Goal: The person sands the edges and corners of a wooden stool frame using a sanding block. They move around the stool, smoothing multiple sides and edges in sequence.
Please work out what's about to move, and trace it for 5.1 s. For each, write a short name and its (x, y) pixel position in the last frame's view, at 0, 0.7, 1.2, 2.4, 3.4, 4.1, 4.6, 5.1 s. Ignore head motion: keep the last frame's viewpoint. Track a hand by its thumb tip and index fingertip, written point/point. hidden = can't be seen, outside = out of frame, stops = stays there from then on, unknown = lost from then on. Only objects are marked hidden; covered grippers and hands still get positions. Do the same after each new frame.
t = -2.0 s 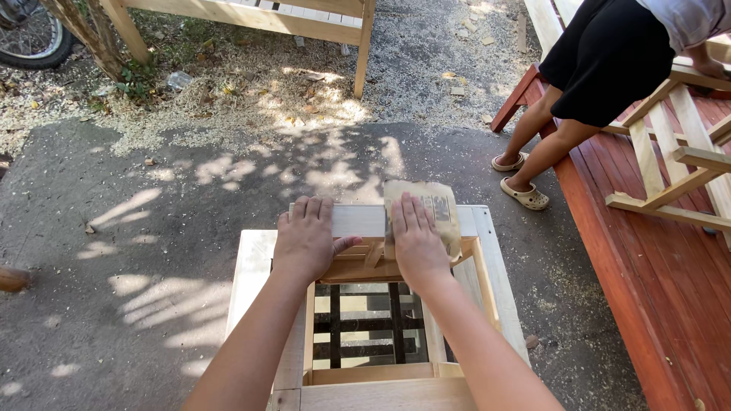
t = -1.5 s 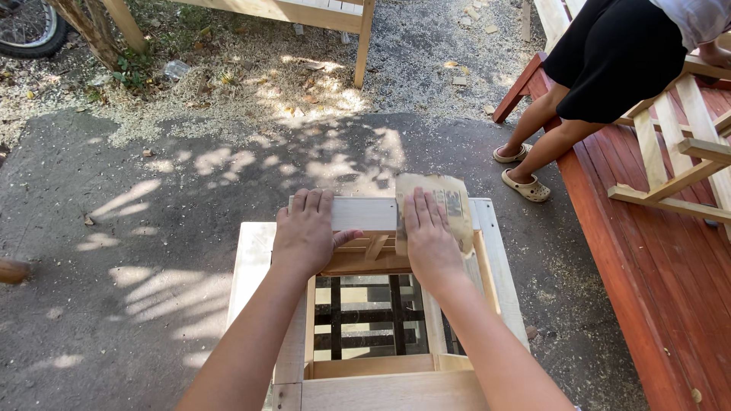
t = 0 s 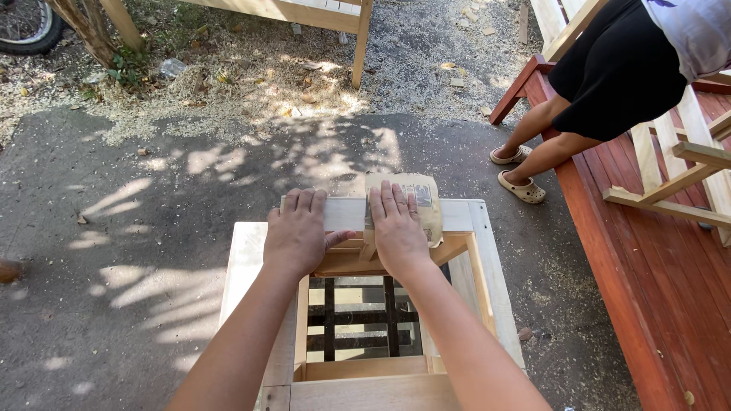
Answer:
tan sandpaper sheet with black grit side: (403, 212) (397, 215) (387, 230) (365, 233) (363, 224) (387, 238) (405, 234) (438, 211)
left hand: (357, 237)/(319, 191) (360, 239)/(320, 189) (342, 206)/(320, 188) (313, 200)/(303, 188) (319, 197)/(304, 186) (321, 201)/(306, 197) stops
right hand: (389, 235)/(380, 195) (399, 240)/(394, 204) (389, 249)/(368, 205) (375, 251)/(371, 208) (370, 241)/(366, 201) (394, 251)/(392, 210) (414, 247)/(411, 206) (443, 239)/(445, 198)

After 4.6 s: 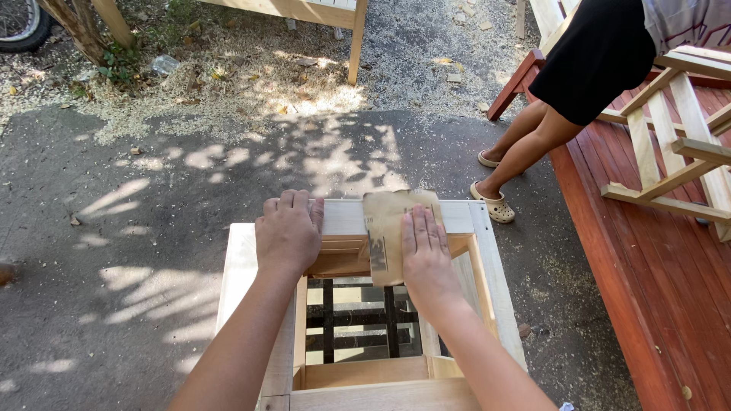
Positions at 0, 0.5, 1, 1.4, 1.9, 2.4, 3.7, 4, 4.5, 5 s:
tan sandpaper sheet with black grit side: (403, 234) (436, 210) (350, 224) (359, 228) (391, 192) (398, 198) (429, 207) (404, 211) (420, 209) (435, 209)
left hand: (320, 201)/(303, 198) (318, 201)/(304, 201) (312, 197)/(302, 198) (311, 198)/(301, 200) (312, 197)/(304, 198) (315, 200)/(306, 203) (316, 205)/(304, 204) (343, 218)/(305, 205) (354, 238)/(308, 201) (356, 250)/(312, 206)
right hand: (412, 246)/(409, 205) (442, 238)/(443, 197) (374, 251)/(363, 207) (375, 248)/(377, 209) (414, 213)/(411, 194) (411, 221)/(399, 201) (397, 224)/(418, 215) (377, 237)/(399, 222) (387, 235)/(411, 213) (385, 230)/(409, 213)

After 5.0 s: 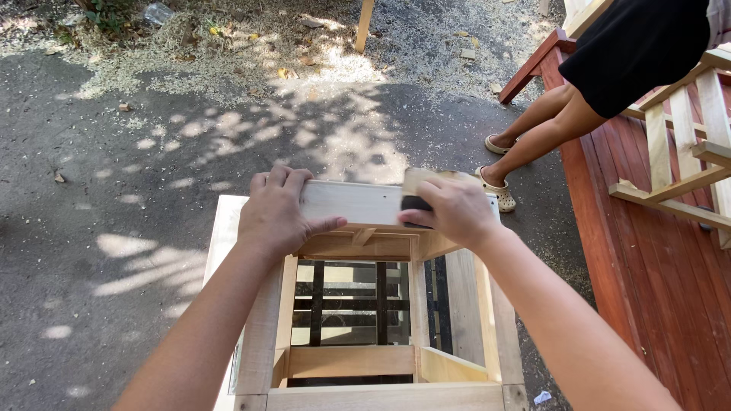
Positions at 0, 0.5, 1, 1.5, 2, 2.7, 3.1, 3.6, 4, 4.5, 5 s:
tan sandpaper sheet with black grit side: (437, 196) (400, 186) (409, 191) (442, 197) (450, 195) (450, 193) (448, 192) (415, 191) (410, 188) (454, 194) (444, 191)
right hand: (382, 214)/(410, 198) (369, 222)/(389, 191) (383, 228)/(407, 199) (406, 227)/(427, 203) (405, 225)/(425, 197) (395, 220)/(419, 196) (403, 220)/(426, 199) (393, 224)/(414, 198) (385, 223)/(407, 197) (405, 223)/(426, 195) (400, 223)/(421, 199)

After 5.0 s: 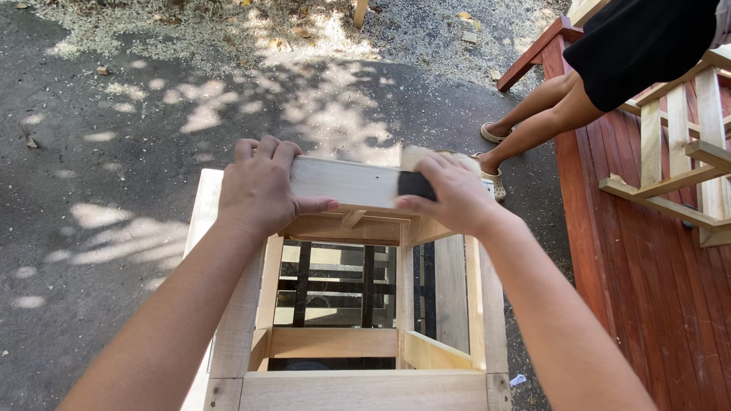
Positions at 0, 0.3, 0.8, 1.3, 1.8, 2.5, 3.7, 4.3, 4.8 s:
tan sandpaper sheet with black grit side: (437, 177) (457, 184) (432, 186) (391, 176) (439, 178) (427, 177) (428, 179) (416, 177) (401, 172)
right hand: (391, 207)/(413, 184) (400, 210)/(423, 183) (398, 223)/(413, 196) (366, 213)/(384, 181) (394, 212)/(411, 182) (393, 210)/(411, 182) (390, 211)/(413, 184) (377, 210)/(399, 181) (372, 208)/(389, 173)

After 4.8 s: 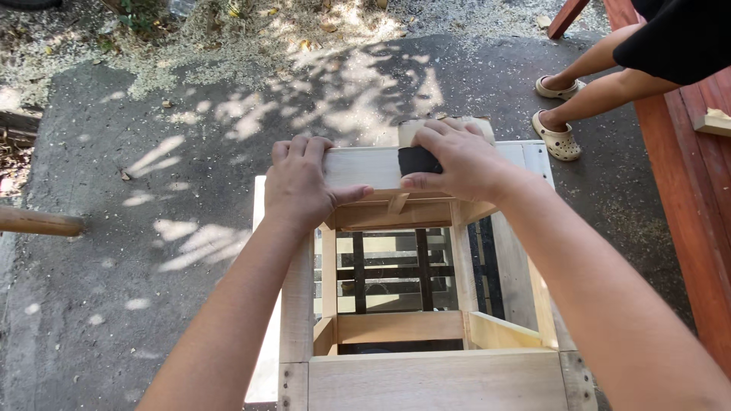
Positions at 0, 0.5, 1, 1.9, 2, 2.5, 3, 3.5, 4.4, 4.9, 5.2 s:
tan sandpaper sheet with black grit side: (443, 148) (466, 149) (512, 151) (483, 145) (434, 149) (454, 153) (517, 154) (496, 146) (376, 162) (392, 159) (372, 157)
left hand: (374, 199)/(325, 149) (377, 201)/(327, 151) (373, 201)/(324, 153) (371, 201)/(322, 151) (370, 202)/(322, 154) (372, 202)/(324, 151) (369, 199)/(320, 149) (322, 148)/(320, 146) (312, 138)/(314, 148) stops
right hand: (417, 191)/(431, 152) (423, 192)/(438, 150) (457, 188)/(474, 150) (430, 188)/(446, 150) (403, 188)/(419, 154) (427, 200)/(438, 159) (474, 199)/(477, 161) (450, 185)/(463, 150) (345, 209)/(356, 172) (357, 203)/(368, 166) (345, 202)/(354, 170)

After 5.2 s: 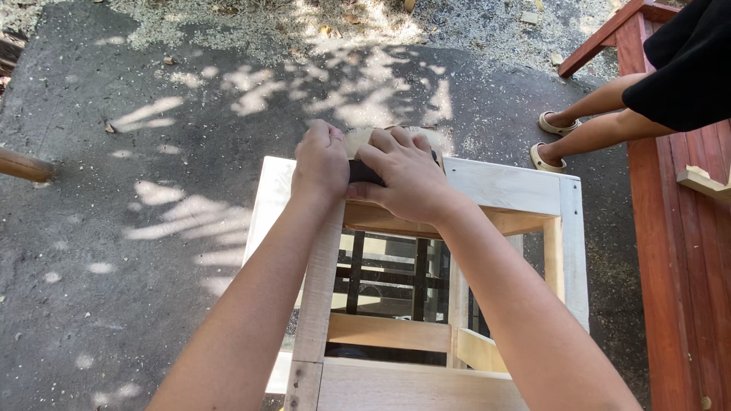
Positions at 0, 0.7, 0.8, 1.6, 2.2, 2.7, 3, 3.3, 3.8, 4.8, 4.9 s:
tan sandpaper sheet with black grit side: (391, 159) (448, 174) (434, 171) (429, 168) (450, 148) (459, 159) (444, 161) (441, 176) (407, 164) (411, 174) (423, 175)
left hand: (334, 128)/(337, 138) (335, 133)/(339, 141) (336, 131)/(339, 140) (333, 130)/(337, 140) (335, 130)/(337, 139) (337, 133)/(334, 137) (335, 132)/(334, 139) (336, 131)/(333, 138) (333, 124)/(301, 104) (339, 116)/(310, 105) (329, 120)/(318, 125)
right hand: (356, 198)/(369, 168) (393, 201)/(410, 176) (380, 202)/(393, 176) (378, 195)/(389, 169) (401, 152)/(419, 143) (424, 159)/(447, 154) (395, 137)/(416, 152) (379, 146)/(402, 162) (349, 145)/(373, 156) (368, 150)/(372, 124) (383, 156)/(388, 133)

